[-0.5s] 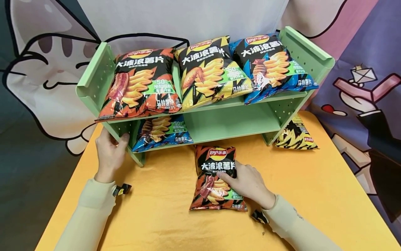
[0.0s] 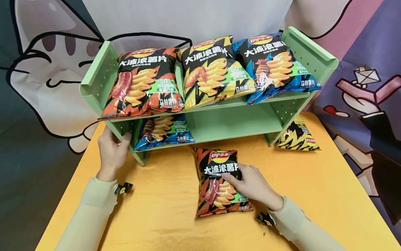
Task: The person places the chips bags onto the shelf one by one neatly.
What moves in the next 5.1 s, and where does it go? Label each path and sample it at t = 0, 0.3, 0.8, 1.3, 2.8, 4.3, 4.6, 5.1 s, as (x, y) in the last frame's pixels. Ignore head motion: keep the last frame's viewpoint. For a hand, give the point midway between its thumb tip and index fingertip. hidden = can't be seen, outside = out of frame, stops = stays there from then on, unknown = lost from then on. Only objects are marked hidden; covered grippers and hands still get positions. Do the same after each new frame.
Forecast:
red and black chips bag: (221, 183) (224, 186) (234, 180) (240, 147) (215, 121) (211, 122) stops
right hand: (225, 177) (232, 183) (239, 172) (251, 144) (213, 89) (224, 105) (241, 114) (266, 124)

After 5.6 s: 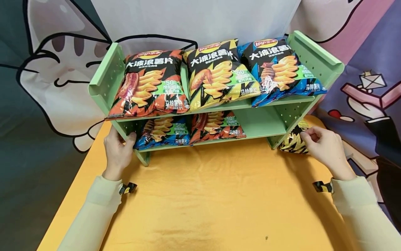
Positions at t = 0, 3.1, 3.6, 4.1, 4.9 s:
yellow and black chips bag: (296, 139) (332, 149) (259, 174) (225, 180) (224, 181)
right hand: (304, 135) (330, 157) (277, 180) (239, 174) (244, 180)

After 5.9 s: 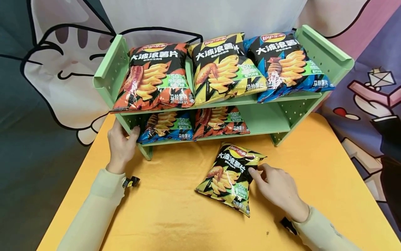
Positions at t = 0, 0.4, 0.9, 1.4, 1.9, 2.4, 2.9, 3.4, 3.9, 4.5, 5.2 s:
yellow and black chips bag: (230, 176) (227, 172) (220, 172) (223, 173) (236, 180) (267, 182) (295, 159) (291, 141) (277, 136) (270, 125) (260, 118)
right hand: (254, 169) (239, 165) (228, 166) (229, 165) (245, 171) (274, 180) (305, 165) (299, 145) (286, 131) (282, 116) (263, 84)

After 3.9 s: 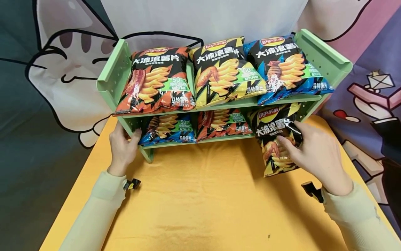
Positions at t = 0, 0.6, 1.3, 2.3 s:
yellow and black chips bag: (277, 138) (270, 127) (261, 121) hidden
right hand: (286, 133) (282, 118) (263, 87) unknown

